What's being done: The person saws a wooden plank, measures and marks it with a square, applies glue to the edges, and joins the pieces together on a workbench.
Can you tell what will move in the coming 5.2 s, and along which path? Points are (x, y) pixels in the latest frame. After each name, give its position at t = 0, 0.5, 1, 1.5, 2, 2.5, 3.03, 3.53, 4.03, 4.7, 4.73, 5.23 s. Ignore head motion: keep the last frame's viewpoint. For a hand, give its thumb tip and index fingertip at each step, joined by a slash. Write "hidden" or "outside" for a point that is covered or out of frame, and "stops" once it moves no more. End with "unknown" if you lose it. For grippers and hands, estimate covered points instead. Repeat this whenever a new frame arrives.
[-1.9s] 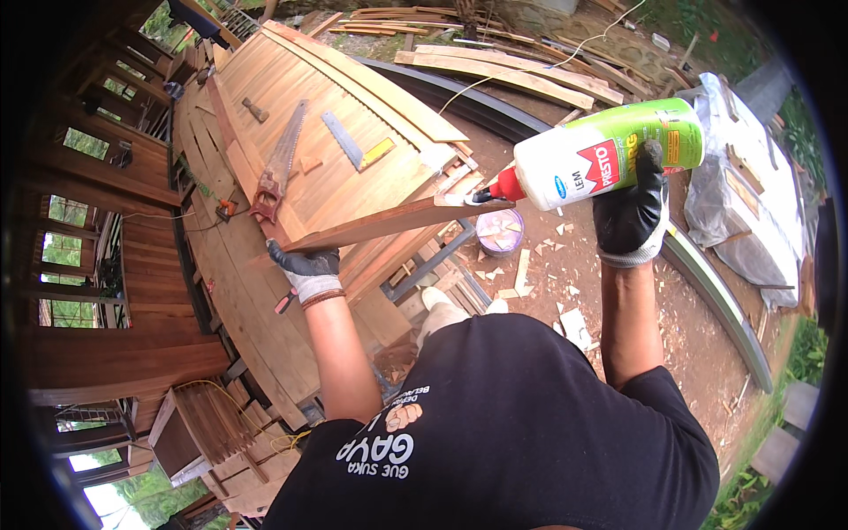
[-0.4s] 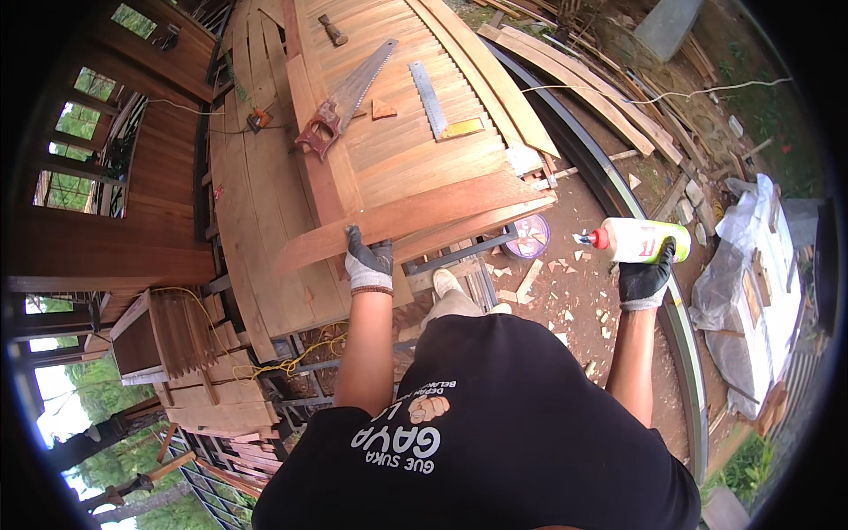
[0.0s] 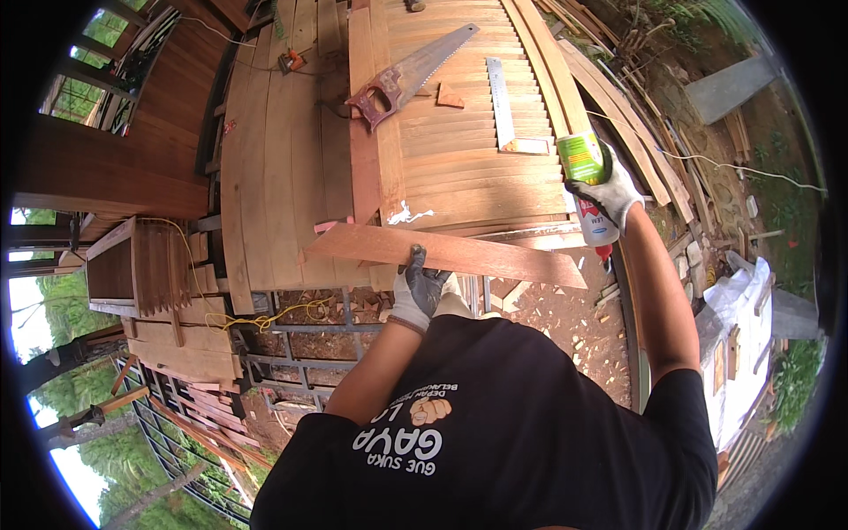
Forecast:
white and green glue bottle: (588, 193) (517, 117) (505, 128) (501, 90) stops
short mitered wooden plank: (448, 253) (447, 266) (457, 267) (474, 249) (491, 234) (487, 224) (487, 220) (488, 220) (492, 217) stops
left hand: (419, 245)/(420, 239) (411, 260)/(420, 253) (415, 256)/(426, 250) (430, 242)/(438, 236) (441, 239)/(443, 241) (437, 229)/(439, 234) (428, 225)/(437, 244) (435, 233)/(435, 242) (499, 230)/(485, 189) (486, 231)/(474, 192) stops
right hand: (568, 183)/(591, 143) (499, 135)/(480, 121) (502, 139)/(478, 114) (535, 275)/(528, 278) (580, 236)/(573, 232) (572, 227)/(565, 226) (561, 217)/(557, 226) (559, 220)/(559, 236) (603, 213)/(599, 215) (598, 221)/(596, 216) stops

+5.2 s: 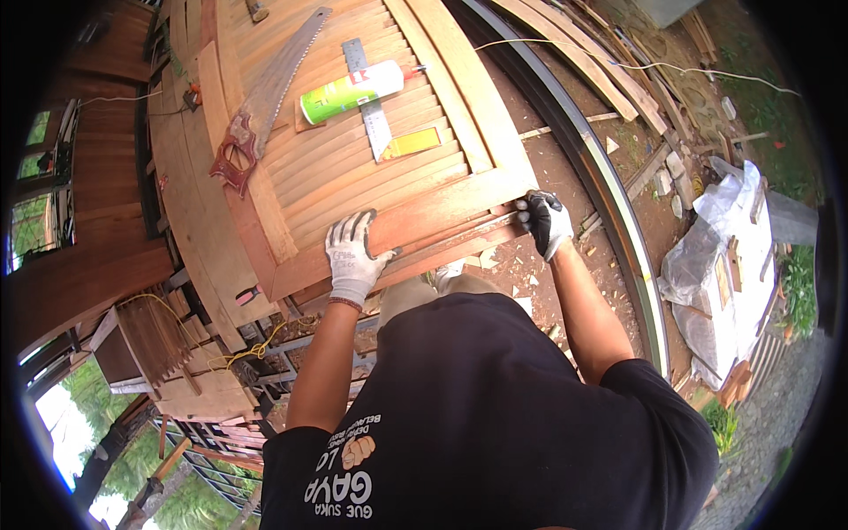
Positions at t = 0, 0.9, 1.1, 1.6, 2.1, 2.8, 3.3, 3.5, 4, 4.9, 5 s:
short mitered wooden plank: (405, 220) (385, 230) (376, 236) (394, 223) (406, 223) (406, 223) (406, 223) (406, 223) (406, 223) (402, 233) (403, 234)
metal try square with orange handle: (375, 123) (355, 150) (380, 162) (481, 54) (393, 197) (429, 173) (439, 176) (443, 176) (440, 175) (428, 183) (426, 184)
left hand: (397, 251)/(371, 212) (410, 244)/(385, 205) (407, 245)/(381, 207) (394, 228)/(372, 203) (384, 176)/(384, 164) (393, 185)/(393, 177) (392, 186)/(397, 181) (389, 189)/(395, 179) (388, 188)/(393, 182) (380, 268)/(346, 226) (385, 267)/(351, 221)
right hand: (533, 195)/(529, 195) (430, 178)/(414, 147) (458, 195)/(444, 163) (539, 128)/(525, 86) (473, 163)/(449, 125) (458, 107)/(445, 102) (482, 115)/(473, 95) (468, 114)/(482, 83) (446, 129)/(487, 78) (458, 138)/(497, 81) (456, 139)/(496, 82)

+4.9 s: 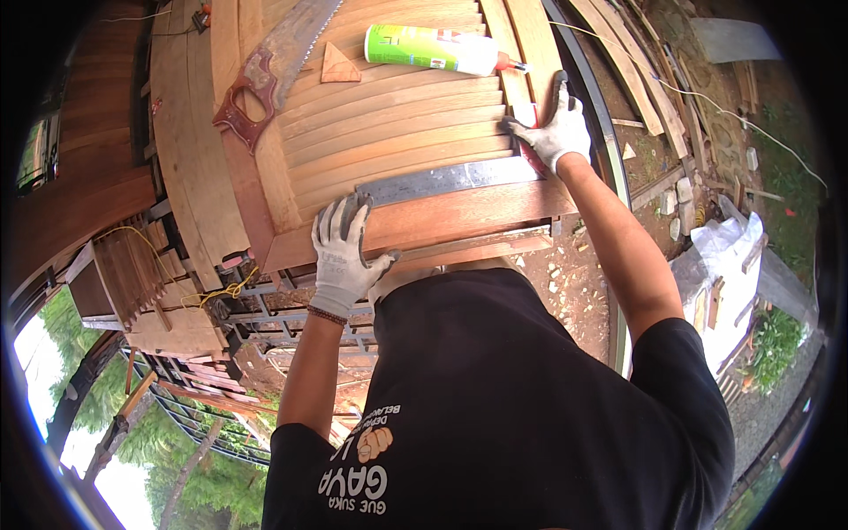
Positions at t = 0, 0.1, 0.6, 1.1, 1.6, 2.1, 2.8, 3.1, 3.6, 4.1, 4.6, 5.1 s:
left hand: (393, 253)/(364, 202) (398, 252)/(371, 197) (398, 248)/(379, 192) (404, 247)/(395, 200) (381, 250)/(349, 199) (372, 250)/(350, 204) (371, 252)/(350, 205) (369, 254)/(347, 207) (361, 255)/(343, 209) (362, 256)/(343, 209) (375, 250)/(353, 204) (372, 248)/(350, 203)
right hand: (508, 128)/(566, 80) (505, 128)/(564, 81) (501, 127)/(564, 81) (503, 127)/(539, 77) (515, 122)/(531, 93) (523, 121)/(534, 92) (518, 122)/(533, 94) (516, 123)/(531, 94) (512, 125)/(527, 97) (509, 125)/(526, 96) (524, 119)/(535, 91) (521, 119)/(534, 91)

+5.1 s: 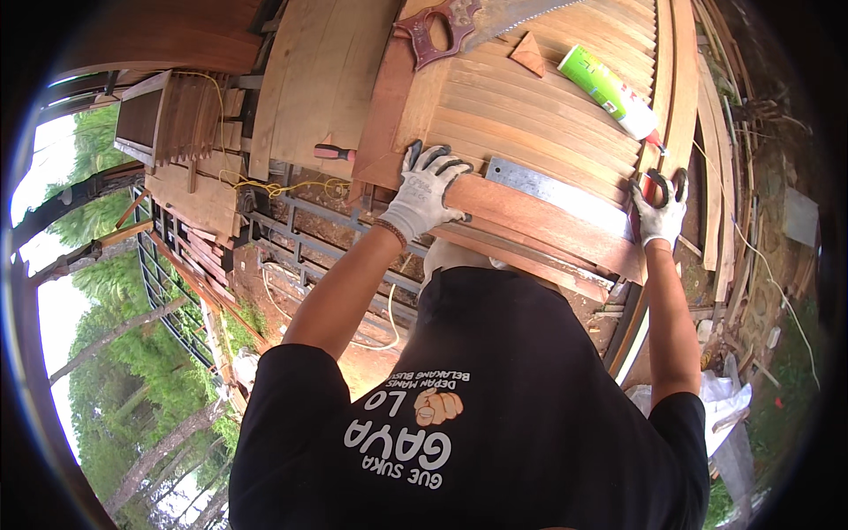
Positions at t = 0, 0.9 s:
right hand: (633, 187)/(653, 172) (670, 181)/(682, 170)

